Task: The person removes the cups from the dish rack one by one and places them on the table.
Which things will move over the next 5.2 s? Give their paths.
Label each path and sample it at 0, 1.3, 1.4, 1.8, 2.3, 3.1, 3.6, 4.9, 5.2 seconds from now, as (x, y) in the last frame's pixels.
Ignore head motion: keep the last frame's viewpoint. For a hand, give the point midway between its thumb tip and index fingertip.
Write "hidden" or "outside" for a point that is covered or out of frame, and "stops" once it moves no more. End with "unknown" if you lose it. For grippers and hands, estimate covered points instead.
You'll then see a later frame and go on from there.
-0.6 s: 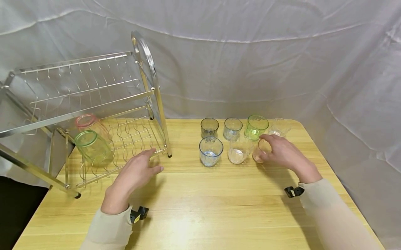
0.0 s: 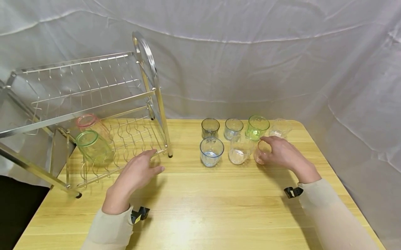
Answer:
green translucent cup: (95, 148) (95, 148) (95, 148) (99, 148) (101, 146) (101, 145) (101, 146) (167, 152) (186, 155)
right hand: (261, 146) (260, 145) (260, 145) (260, 145) (260, 145) (260, 145) (261, 145) (236, 143) (217, 151)

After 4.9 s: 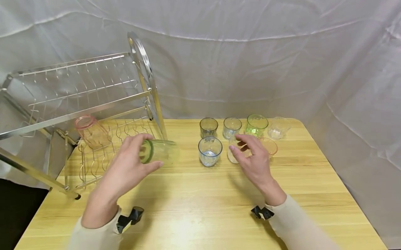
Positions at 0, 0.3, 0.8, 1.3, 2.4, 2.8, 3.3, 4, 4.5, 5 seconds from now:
green translucent cup: (158, 152) (178, 156) (195, 160) (197, 163) (211, 168) (232, 170) (263, 164) (291, 151) (289, 148) (288, 147)
left hand: (159, 150) (179, 154) (191, 157) (192, 165) (165, 151) (159, 152) (161, 155) stops
right hand: (234, 142) (215, 150) (205, 157) (205, 160) (215, 165) (233, 164) (261, 159) (291, 143) (288, 140) (287, 139)

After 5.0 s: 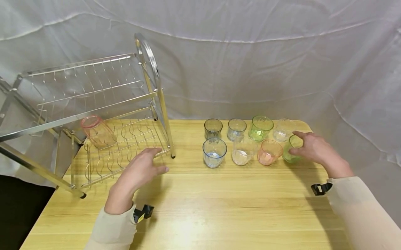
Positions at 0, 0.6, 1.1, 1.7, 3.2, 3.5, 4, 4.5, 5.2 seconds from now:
pink translucent cup: (98, 132) (98, 132) (98, 132) (98, 132) (101, 133) (102, 133) (102, 132) (108, 130) (127, 139)
left hand: (166, 157) (166, 157) (166, 157) (152, 144) (103, 127) (102, 127) (100, 131) (105, 133) (126, 139)
right hand: (293, 141) (293, 141) (293, 141) (294, 141) (293, 141) (293, 141) (293, 141) (296, 135) (277, 140)

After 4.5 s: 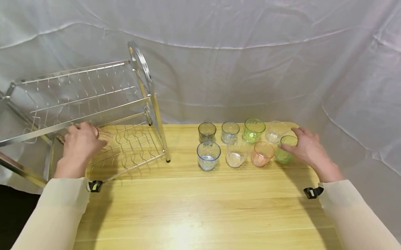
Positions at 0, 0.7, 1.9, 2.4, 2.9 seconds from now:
pink translucent cup: (102, 135) (121, 143) (196, 173) (203, 175) (210, 177)
left hand: (99, 138) (120, 144) (193, 174) (185, 174) (155, 162)
right hand: (287, 135) (268, 140) (208, 168) (210, 168) (211, 171)

